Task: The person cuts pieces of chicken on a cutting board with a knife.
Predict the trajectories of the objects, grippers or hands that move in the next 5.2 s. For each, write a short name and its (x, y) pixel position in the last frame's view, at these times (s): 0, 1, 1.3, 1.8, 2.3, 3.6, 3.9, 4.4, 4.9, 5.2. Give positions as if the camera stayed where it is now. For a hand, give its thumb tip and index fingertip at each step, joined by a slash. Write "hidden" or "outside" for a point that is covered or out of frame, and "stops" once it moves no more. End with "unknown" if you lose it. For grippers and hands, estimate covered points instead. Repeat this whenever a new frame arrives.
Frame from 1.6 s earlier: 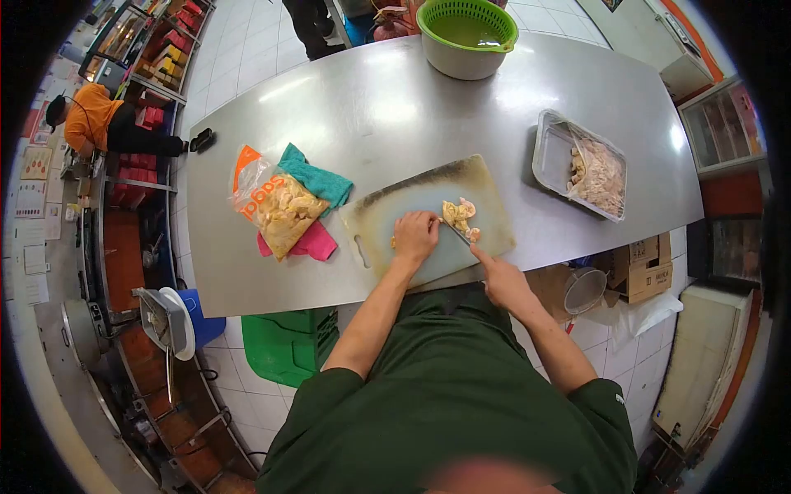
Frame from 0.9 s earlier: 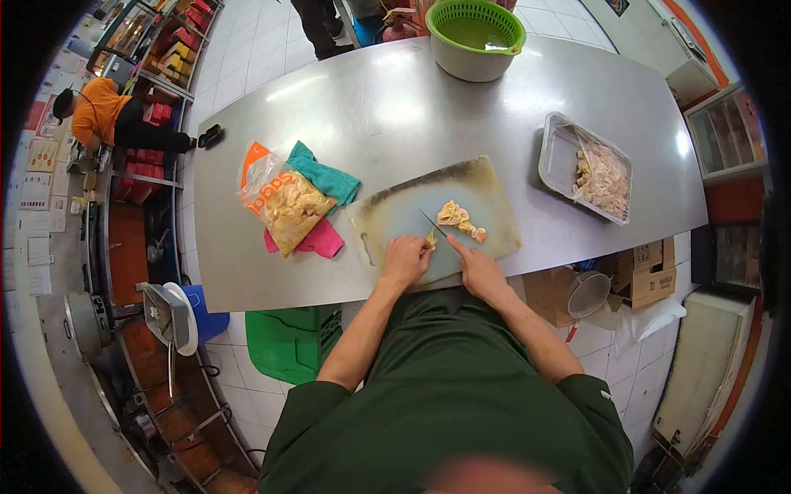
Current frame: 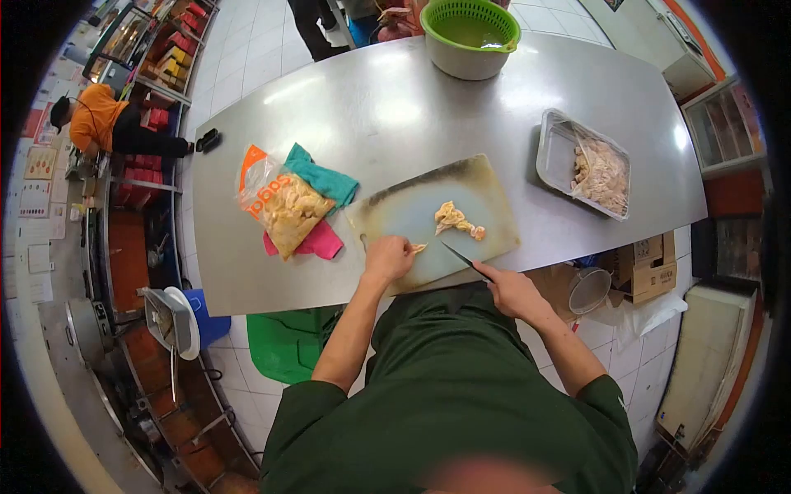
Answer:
kitchen knife: (462, 258) (475, 238) (465, 245) (460, 239) (439, 236) (465, 235) (462, 246) (451, 244) (464, 256) (456, 249)
small bunch of raw chicken skin pieces: (452, 220) (437, 217) (429, 230) (437, 229) (435, 229) (441, 226) (429, 237) (447, 230) (449, 230) (441, 234)
left hand: (411, 253)/(406, 251) (446, 215)/(444, 212) (417, 244)/(412, 240) (431, 245)/(427, 232) (431, 242)/(431, 237) (427, 218)/(417, 218) (399, 243)/(392, 236) (440, 242)/(438, 237) (437, 239)/(434, 237) (422, 244)/(415, 239)
right hand: (492, 285)/(479, 261) (487, 266)/(486, 237) (478, 270)/(473, 244) (473, 268)/(465, 243) (463, 267)/(447, 242) (480, 263)/(477, 234) (478, 274)/(471, 247) (470, 277)/(462, 251) (493, 289)/(480, 263) (475, 275)/(465, 250)

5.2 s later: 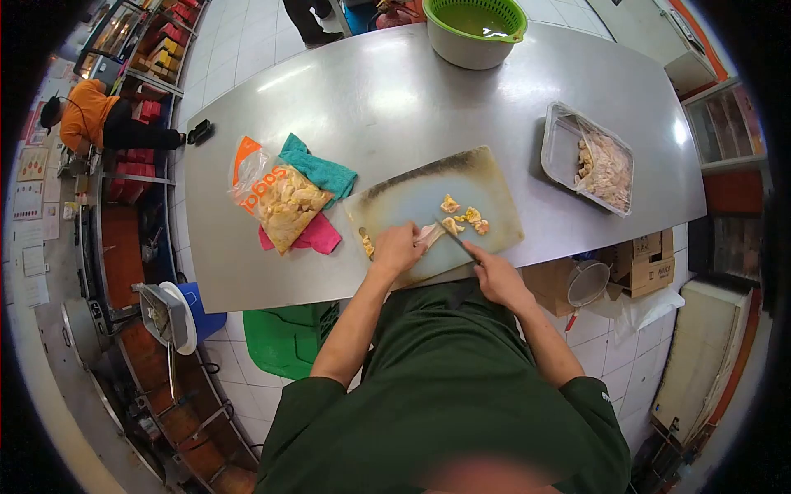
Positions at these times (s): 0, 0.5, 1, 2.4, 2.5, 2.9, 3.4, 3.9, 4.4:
kitchen knife: (459, 243) (481, 229) (468, 236) (428, 226) (445, 241) (463, 240) (449, 252) (437, 258) (420, 247)
small bunch of raw chicken skin pieces: (442, 227) (439, 214) (426, 231) (451, 218) (452, 219) (447, 225) stops
left hand: (423, 238)/(416, 233) (435, 220)/(427, 233) (422, 240)/(417, 247) (431, 242)/(428, 239) (430, 240)/(427, 238) (427, 248)/(417, 242) (413, 240)/(403, 233) (419, 261)/(406, 257) (418, 250)/(414, 249)
right hand: (478, 271)/(468, 245) (492, 261)/(489, 232) (482, 264)/(478, 237) (459, 259)/(443, 236) (471, 270)/(457, 247) (480, 270)/(474, 241) (470, 277)/(460, 250) (465, 284)/(449, 260) (456, 274)/(433, 250)

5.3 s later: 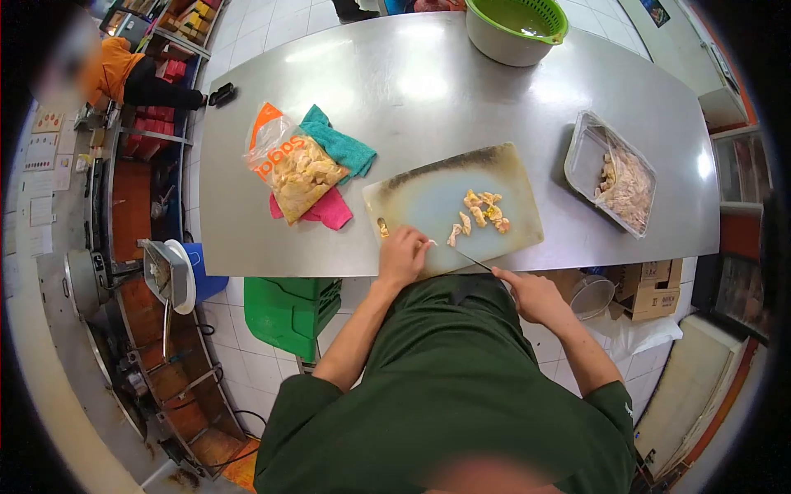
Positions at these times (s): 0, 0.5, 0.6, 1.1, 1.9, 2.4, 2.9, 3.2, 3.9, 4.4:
kitchen knife: (476, 262) (513, 240) (526, 243) (558, 247) (595, 254) (656, 209) (634, 240) (634, 259) (578, 272) (554, 256)
small bunch of raw chicken skin pieces: (470, 219) (471, 218) (476, 219) (469, 217) (471, 237) (521, 210) (599, 178) hidden hidden hidden
metal tray of chicken with plastic wrap: (611, 174) (611, 174) (611, 174) (611, 174) (611, 174) (613, 176) (594, 181) stops
left hand: (426, 246)/(421, 241) (386, 230)/(385, 223) (392, 225)/(391, 215) (439, 243)/(435, 230) (476, 243)/(473, 238) (535, 209)/(524, 208) (552, 189)/(544, 167) (286, 181)/(279, 176) (284, 147)/(294, 138) (285, 159)/(290, 147)
right hand: (514, 293)/(498, 270) (532, 274)/(527, 245) (540, 276)/(537, 246) (565, 280)/(567, 250) (590, 277)/(603, 255) (647, 225)/(653, 219) (638, 247)/(637, 245) (627, 261)/(628, 256) (552, 285)/(565, 278) (530, 271)/(551, 263)

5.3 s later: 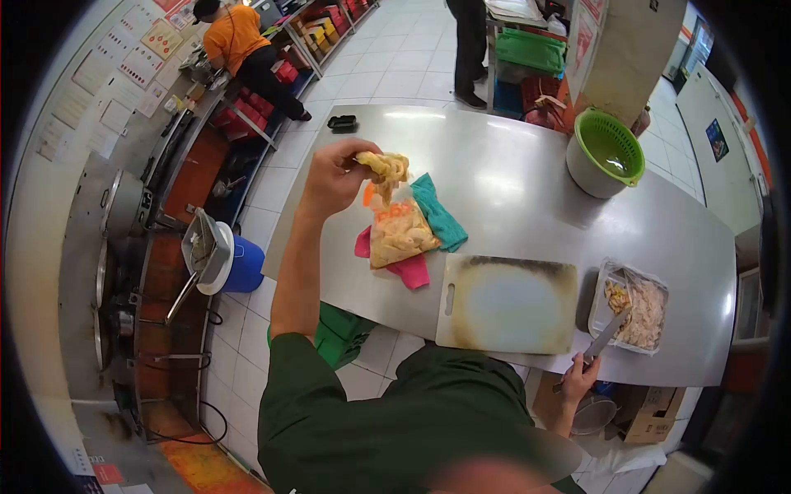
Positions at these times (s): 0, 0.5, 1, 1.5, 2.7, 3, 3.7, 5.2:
kitchen knife: (602, 340) (601, 357) (593, 349) (573, 344) (545, 343) (554, 334) (555, 297) (534, 336)
large clump of raw chicken skin: (384, 169) (503, 306) (496, 307) (496, 302) (485, 299) (489, 300) (490, 303) (497, 320)
left hand: (370, 169)/(377, 158) (465, 290)/(473, 283) (526, 332)/(527, 321) (546, 324)/(548, 316) (526, 314)/(523, 309) (539, 314)/(535, 307) (530, 310)/(529, 300) (514, 311)/(515, 309)
right hand: (580, 356)/(589, 348) (577, 371)/(585, 365) (576, 368)/(584, 360) (567, 365)/(574, 350) (552, 377)/(553, 350) (549, 365)/(561, 341) (533, 316)/(556, 298) (532, 364)/(540, 347)

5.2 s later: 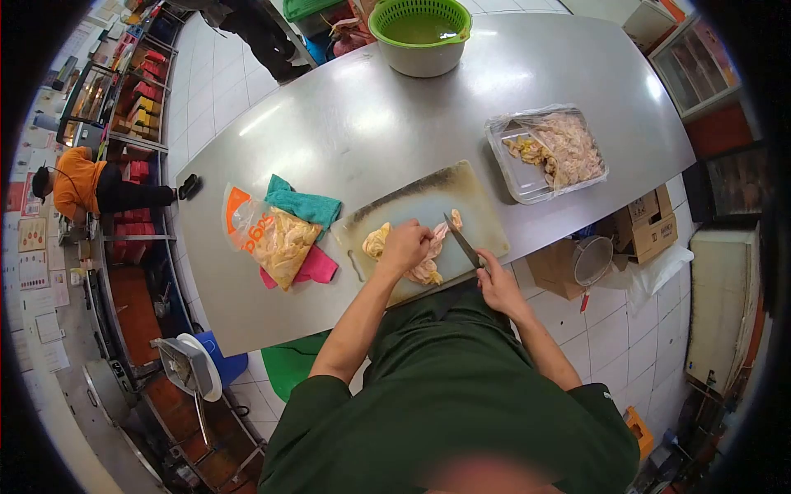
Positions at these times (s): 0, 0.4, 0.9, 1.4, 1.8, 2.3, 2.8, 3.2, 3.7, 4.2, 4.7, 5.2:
kitchen knife: (465, 246) (456, 254) (440, 242) (469, 266) (487, 235) (485, 234) (469, 253) (467, 245) (455, 239) (454, 235) (450, 249) (458, 238)
large clump of raw chicken skin: (418, 256) (396, 249) (394, 249) (397, 250) (410, 258) (415, 254) (411, 245) (409, 247) (402, 249) stops
left hand: (428, 237)/(428, 234) (444, 253)/(441, 242) (440, 255)/(439, 250) (439, 252)/(437, 249) (442, 234)/(438, 229) (444, 226)/(444, 221) (438, 242)/(437, 226) (435, 250)/(426, 238) (441, 244)/(431, 241) (438, 248)/(430, 243) (435, 254)/(428, 244) (433, 255)/(429, 250)
right hand: (481, 273)/(478, 250) (477, 283)/(469, 261) (466, 273)/(456, 253) (498, 296)/(487, 274) (500, 267)/(497, 242) (494, 266)/(494, 239) (486, 282)/(482, 259) (484, 276)/(481, 251) (478, 276)/(472, 251) (476, 269)/(469, 245) (473, 268)/(463, 246) (482, 274)/(474, 251)

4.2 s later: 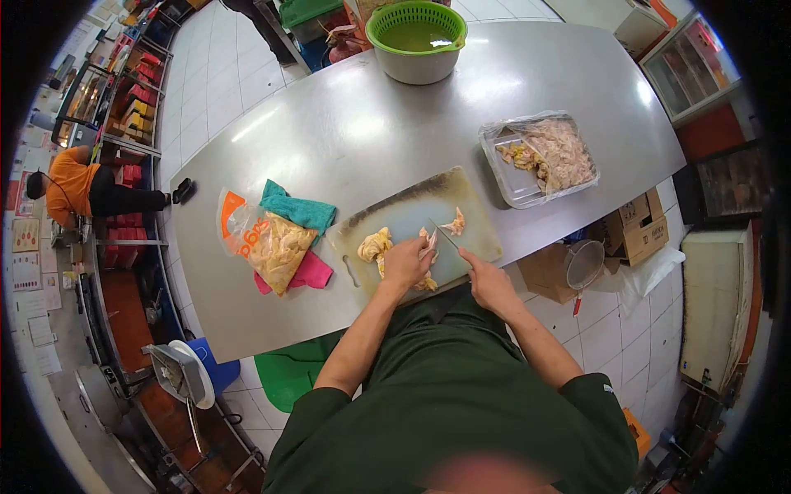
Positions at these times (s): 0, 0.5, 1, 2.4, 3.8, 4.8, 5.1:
kitchen knife: (449, 240) (444, 253) (453, 243) (481, 230) (411, 231) (449, 246) (451, 243)
large clump of raw chicken skin: (397, 253) (394, 254) (394, 253) (416, 236) (406, 256) stops
left hand: (433, 252)/(425, 248) (430, 259)/(423, 249) (428, 259)/(424, 255) (405, 200)/(407, 202) (409, 236)/(407, 233) (393, 236)/(386, 225) (416, 245)/(414, 231)
right hand: (471, 273)/(463, 249) (468, 272)/(458, 251) (477, 277)/(468, 255) (490, 264)/(491, 238) (434, 257)/(424, 236) (465, 272)/(459, 249) (464, 271)/(458, 247)

